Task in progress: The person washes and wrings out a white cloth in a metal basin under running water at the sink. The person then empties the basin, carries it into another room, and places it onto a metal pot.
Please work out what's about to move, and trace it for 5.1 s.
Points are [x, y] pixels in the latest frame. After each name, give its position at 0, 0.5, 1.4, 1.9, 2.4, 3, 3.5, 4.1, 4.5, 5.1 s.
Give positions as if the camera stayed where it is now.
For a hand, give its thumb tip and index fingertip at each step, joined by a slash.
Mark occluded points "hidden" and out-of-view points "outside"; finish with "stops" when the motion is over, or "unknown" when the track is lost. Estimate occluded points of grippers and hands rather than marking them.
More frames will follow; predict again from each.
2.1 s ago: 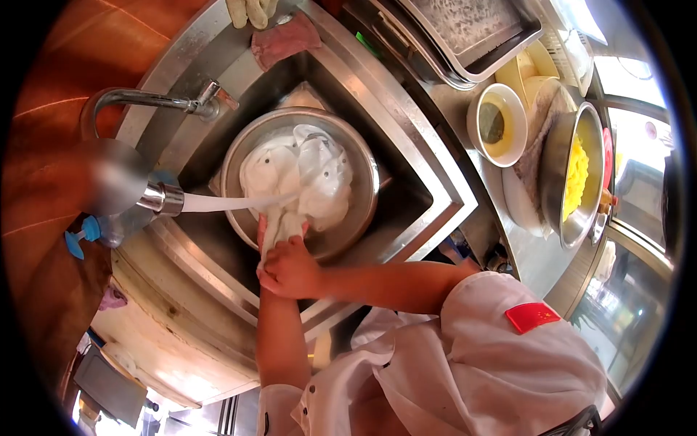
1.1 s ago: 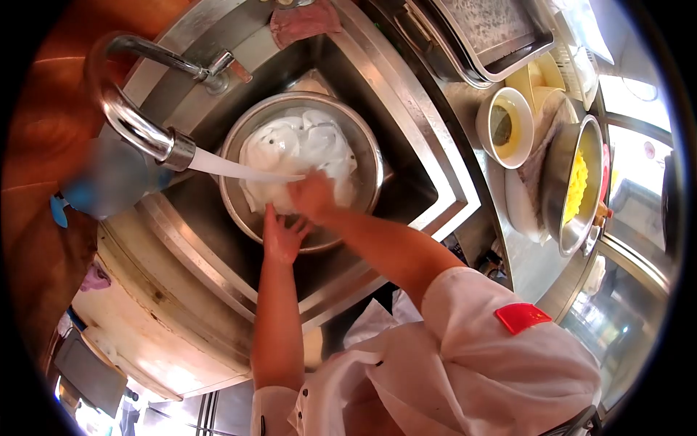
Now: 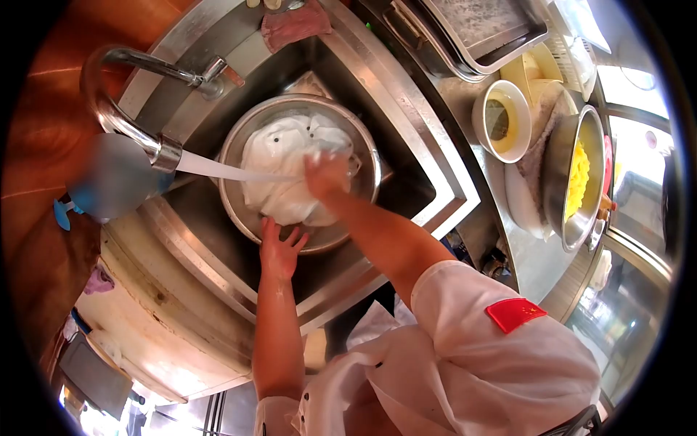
small white cloth: [290, 201] [287, 215] [296, 191] [318, 193] [319, 188] [312, 198] [318, 220] [301, 178] [279, 217] [292, 227]
left hand: [270, 216]/[273, 215] [266, 204]/[290, 195] [283, 209]/[279, 208] [313, 172]/[307, 162] [307, 177]/[302, 167] [303, 232]/[293, 223] [323, 271]/[302, 262] [287, 206]/[280, 197] [258, 199]/[280, 186] [278, 215]/[301, 203]
right hand: [309, 158]/[320, 157] [275, 264]/[280, 258] [313, 148]/[331, 128] [312, 166]/[311, 158] [318, 152]/[318, 145] [333, 151]/[338, 153] [333, 150]/[314, 167] [317, 142]/[324, 140] [261, 255]/[274, 262] [288, 194]/[294, 205]

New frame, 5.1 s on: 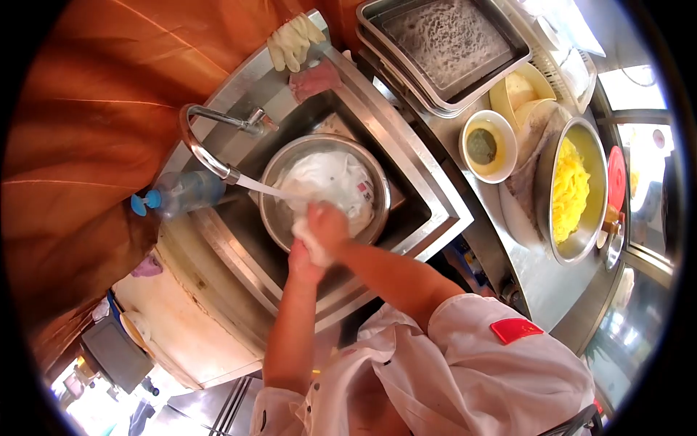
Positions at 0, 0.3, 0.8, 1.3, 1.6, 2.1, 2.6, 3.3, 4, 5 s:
small white cloth: [311, 235] [321, 241] [289, 270] [314, 270] [298, 270] [291, 266] [299, 357] [372, 355] [332, 229] outside
left hand: [301, 225]/[318, 217] [292, 244]/[293, 229] [276, 268]/[246, 253] [293, 275]/[307, 233] [295, 270]/[306, 231] [329, 267]/[325, 249] [276, 354]/[322, 342] [390, 346]/[403, 311] [344, 245]/[332, 239] outside/[493, 406]
right hand: [310, 210]/[315, 220] [343, 211]/[349, 201] [314, 278]/[291, 234] [300, 287]/[268, 248] [280, 270]/[268, 222] [283, 266]/[270, 236] [358, 266]/[356, 208] [389, 329]/[342, 332] [362, 237]/[351, 227] [455, 431]/outside

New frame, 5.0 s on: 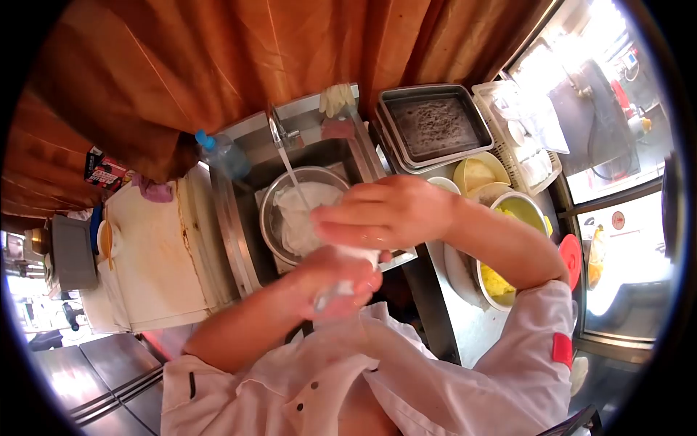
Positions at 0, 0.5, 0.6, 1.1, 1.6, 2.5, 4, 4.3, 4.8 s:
small white cloth: [351, 262] [322, 219] [321, 220] [318, 228] [319, 226] [135, 297] [150, 322] [179, 329] [170, 420]
left hand: [368, 266]/[392, 257] [336, 238]/[328, 239] [334, 237]/[327, 233] [315, 238]/[311, 226] [323, 242]/[308, 225] [143, 297]/[136, 305] [144, 334]/[150, 323] [168, 337]/[179, 337] [156, 422]/[163, 413]
right hand: [364, 241]/[335, 224] [329, 221]/[328, 216] [329, 222]/[327, 217] [328, 231]/[323, 222] [332, 234]/[315, 213] [332, 257]/[329, 247] [202, 330]/[191, 308] [191, 338]/[199, 322] [177, 418]/[159, 411]

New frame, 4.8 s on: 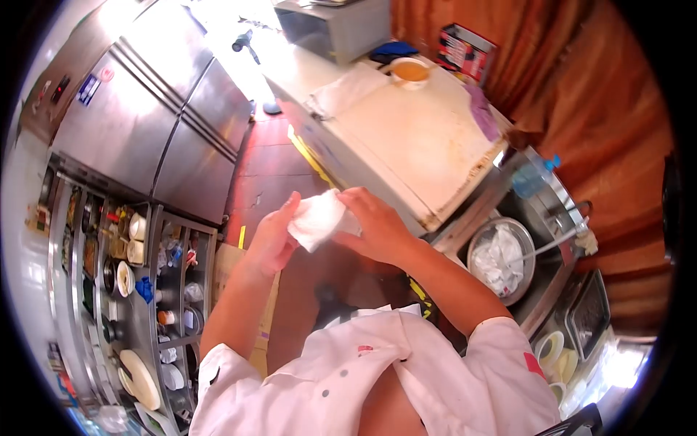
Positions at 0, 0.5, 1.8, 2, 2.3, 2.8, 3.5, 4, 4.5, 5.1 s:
small white cloth: [320, 219] [178, 160] [197, 51] [205, 44] [209, 19] outside outside outside outside outside
left hand: [291, 193]/[311, 202] [191, 155]/[194, 150] [212, 62]/[217, 59] [218, 54]/[221, 55] [218, 24]/[221, 22] outside outside outside outside outside
right hand: [339, 232]/[339, 203] [195, 143]/[202, 146] [203, 47]/[209, 50] [211, 39]/[216, 43] [219, 20]/[222, 18] outside outside outside outside [258, 26]/[260, 27]

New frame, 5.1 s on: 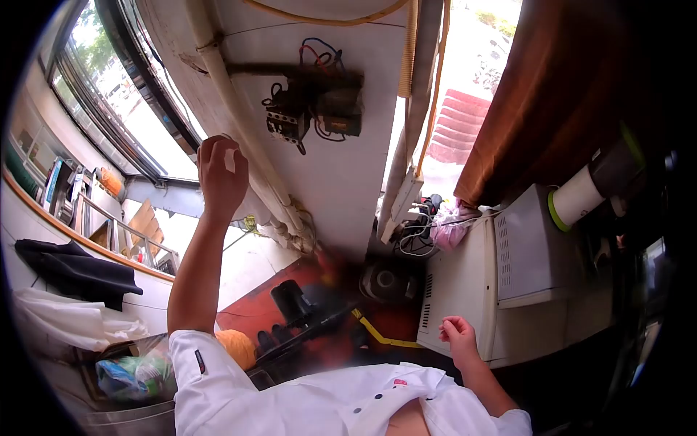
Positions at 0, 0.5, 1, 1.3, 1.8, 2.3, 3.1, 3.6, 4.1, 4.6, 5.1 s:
small white cloth: [242, 192] [403, 319] hidden hidden hidden hidden hidden hidden hidden hidden hidden
left hand: [238, 154]/[237, 146] [517, 373]/[525, 367] [563, 417]/[564, 413] [584, 402]/[584, 401] [612, 365]/[612, 364] [614, 316]/[614, 309] [596, 302]/[593, 299] [593, 298]/[591, 289] [602, 299]/[602, 289] [586, 300]/[583, 295] [596, 299]/[596, 291]
right hand: [444, 323]/[443, 321] [506, 404]/[503, 404] outside outside [546, 431]/[542, 432] [624, 340]/[623, 339] [602, 300]/[600, 294] [601, 291]/[601, 283] [602, 292]/[600, 286] [595, 295]/[593, 289] [599, 298]/[600, 288]

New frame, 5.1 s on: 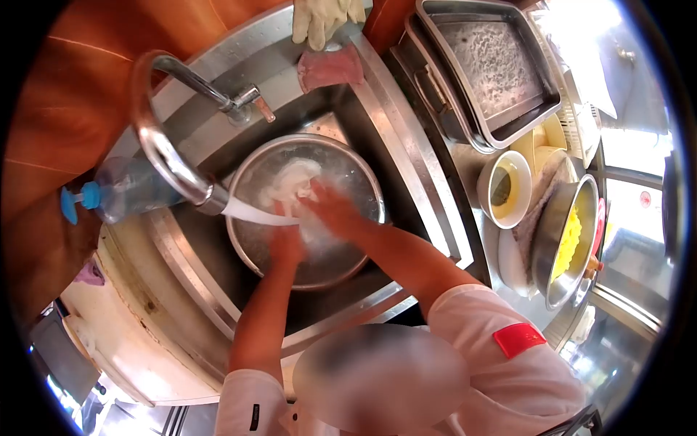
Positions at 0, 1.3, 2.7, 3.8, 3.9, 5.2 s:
white chef jacket with dark buttons: [298, 196] [298, 201] [290, 229] [304, 233] [304, 237] [287, 205]
left hand: [297, 232]/[289, 208] [292, 207]/[288, 186] [272, 251]/[273, 248] [292, 265]/[295, 245] [289, 262]/[287, 236] [297, 242]/[280, 215]
right hand: [319, 219]/[305, 192] [300, 189]/[302, 173] [311, 195]/[320, 187] [320, 188]/[340, 187] [320, 178]/[340, 172] [292, 203]/[301, 184]

